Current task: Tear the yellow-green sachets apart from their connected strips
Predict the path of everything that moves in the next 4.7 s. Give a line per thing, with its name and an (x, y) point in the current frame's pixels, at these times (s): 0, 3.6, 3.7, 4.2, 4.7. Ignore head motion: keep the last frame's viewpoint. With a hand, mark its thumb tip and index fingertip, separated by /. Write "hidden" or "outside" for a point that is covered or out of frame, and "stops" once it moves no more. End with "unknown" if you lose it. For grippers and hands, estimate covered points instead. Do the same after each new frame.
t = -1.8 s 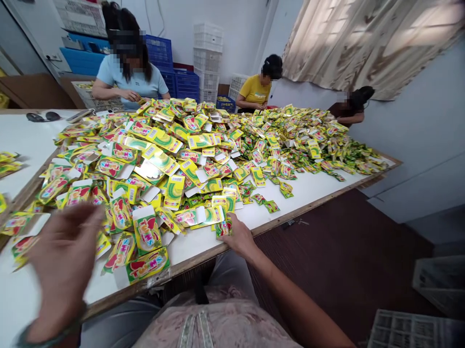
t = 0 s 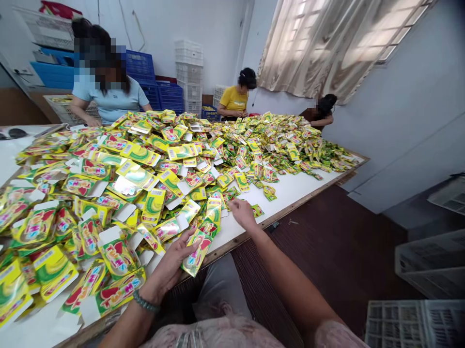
yellow-green watermelon-print box: (171, 229) (178, 245) (181, 244) (183, 261) (179, 261)
small yellow-green sachet: hidden (204, 223) (212, 220) (195, 236) (188, 238)
left hand: (200, 244)/(199, 229) (184, 243)/(179, 236) (186, 242)/(182, 235) (183, 249)/(188, 236) (183, 248)/(183, 240)
right hand: (225, 206)/(226, 207) (206, 221)/(210, 223) (212, 217)/(216, 220) (198, 237)/(203, 237) (210, 216)/(205, 211)

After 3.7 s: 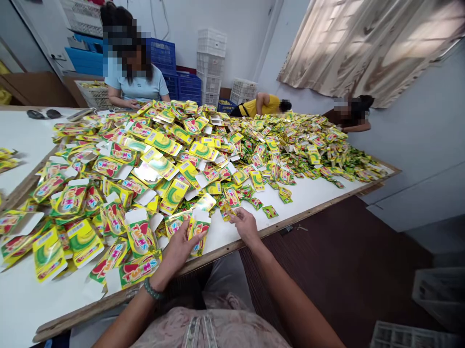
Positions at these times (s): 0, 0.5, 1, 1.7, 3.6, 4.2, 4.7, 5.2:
yellow-green watermelon-print box: (198, 233) (200, 249) (197, 249) (196, 252) hidden hidden hidden hidden
yellow-green watermelon-print box: (176, 224) (176, 224) (176, 224) (176, 224) (176, 224) (213, 232) (222, 231) (198, 243)
small yellow-green sachet: (229, 215) (214, 228) (207, 228) hidden hidden hidden hidden hidden
yellow-green sachet strip: hidden hidden hidden hidden hidden hidden (254, 201) (228, 210)
left hand: (205, 232)/(200, 224) (203, 238)/(206, 226) (202, 237)/(201, 230) (201, 239)/(203, 228) (170, 226)/(169, 225) (203, 234)/(194, 224) (211, 231)/(205, 225) (200, 235)/(196, 233)
right hand: (230, 212)/(233, 215) (217, 229)/(221, 229) (227, 211)/(222, 205) (213, 227)/(210, 223) (228, 211)/(237, 201) (282, 185)/(280, 181) (253, 200)/(252, 194) (229, 210)/(232, 202)

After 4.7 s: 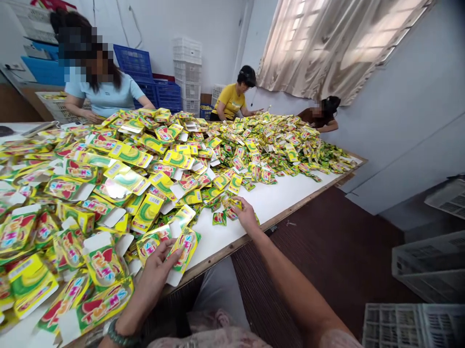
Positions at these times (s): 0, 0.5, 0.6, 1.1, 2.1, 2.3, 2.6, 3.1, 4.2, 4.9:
yellow-green watermelon-print box: (183, 252) (158, 269) (156, 270) (147, 275) (148, 276) (150, 276) (150, 281) (162, 278) (146, 293) (144, 297)
yellow-green sachet strip: (234, 206) (207, 220) (204, 222) (202, 242) (199, 246) (199, 238) (182, 240) hidden hidden hidden
left hand: (184, 248)/(181, 241) (172, 254)/(170, 251) (169, 256)/(168, 252) (164, 260)/(163, 255) (164, 259)/(165, 249) (167, 262)/(164, 249) (169, 260)/(171, 249) (175, 259)/(177, 243) (168, 266)/(173, 249) (171, 270)/(177, 253)
right hand: (232, 206)/(231, 199) (208, 219)/(212, 210) (204, 223)/(208, 209) (202, 240)/(202, 230) (199, 253)/(200, 240) (198, 237)/(203, 242) (184, 238)/(194, 245) (181, 246)/(182, 244) (181, 248)/(190, 245) (183, 259)/(192, 252)

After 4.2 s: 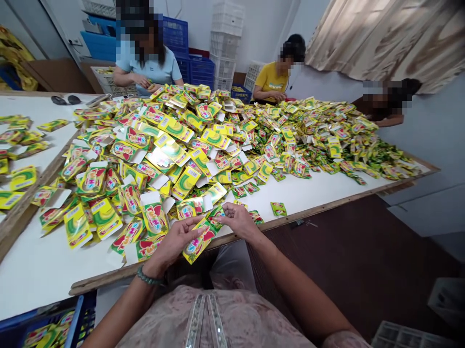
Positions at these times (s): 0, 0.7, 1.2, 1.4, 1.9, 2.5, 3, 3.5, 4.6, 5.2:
small green sachet: (217, 216) (220, 220) (219, 219) (220, 226) (220, 226) hidden hidden hidden hidden hidden
yellow-green sachet strip: hidden hidden hidden hidden hidden hidden hidden (242, 221) (219, 211) (209, 220)
left hand: (207, 229)/(208, 217) (210, 233)/(212, 221) (219, 239)/(220, 226) (217, 252)/(219, 236) (215, 252)/(217, 238) (215, 236)/(214, 229) unknown
right hand: (217, 217)/(224, 218) (218, 227)/(225, 223) (219, 219)/(226, 217) (220, 232)/(225, 222) (220, 233)/(223, 225) (213, 227)/(212, 224) (233, 206)/(230, 204) (236, 214)/(240, 203) (239, 200)/(240, 197) (208, 220)/(207, 216)

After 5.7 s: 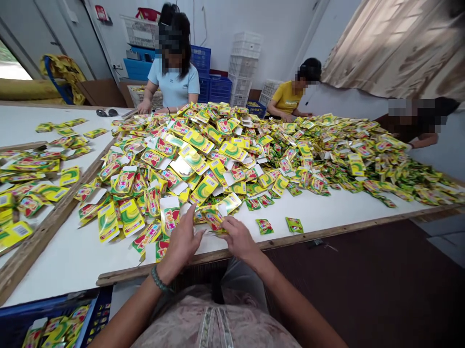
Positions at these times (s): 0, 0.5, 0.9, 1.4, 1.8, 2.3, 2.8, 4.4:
yellow-green watermelon-print box: (211, 218) (215, 231) (214, 234) (216, 238) (214, 241) (217, 241) (211, 246) hidden
yellow-green sachet strip: (233, 219) (242, 210) (233, 218) (229, 216) hidden hidden hidden hidden
left hand: (203, 227)/(201, 205) (218, 229)/(215, 226) (216, 226)/(215, 224) (221, 233)/(219, 227) (223, 239)/(225, 225) (224, 240)/(225, 227) (218, 240)/(219, 228) (199, 213)/(189, 194)
right hand: (221, 234)/(216, 230) (241, 212)/(241, 212) (233, 219)/(233, 216) (229, 218)/(231, 213) (226, 219)/(234, 217) (232, 224)/(232, 233) (224, 229)/(227, 230) (243, 190)/(246, 187)

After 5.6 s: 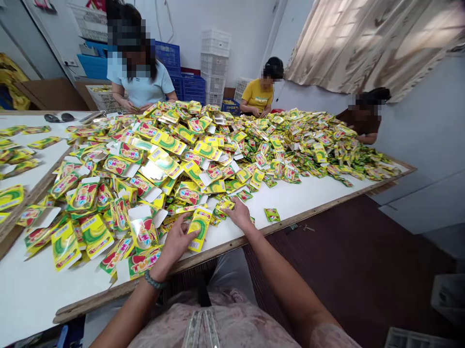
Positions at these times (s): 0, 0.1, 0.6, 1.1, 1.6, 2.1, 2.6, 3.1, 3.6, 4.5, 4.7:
yellow-green watermelon-print box: (198, 230) (198, 230) (195, 225) (194, 226) (191, 234) (184, 247) (185, 248) (186, 256) (185, 254) (188, 256) (186, 252)
yellow-green sachet strip: (225, 206) (225, 205) (221, 212) (213, 213) (203, 215) hidden hidden hidden hidden hidden hidden
small yellow-green sachet: hidden hidden hidden hidden hidden hidden (215, 203) (201, 230) (198, 226) (201, 232) hidden
right hand: (225, 209)/(231, 201) (225, 208)/(229, 200) (219, 217)/(219, 211) (213, 215)/(214, 209) (200, 220)/(206, 215) (211, 233)/(217, 227) (213, 204)/(217, 204) (201, 229)/(204, 227) (200, 225)/(203, 222) (205, 240)/(206, 240) (202, 232)/(199, 235)

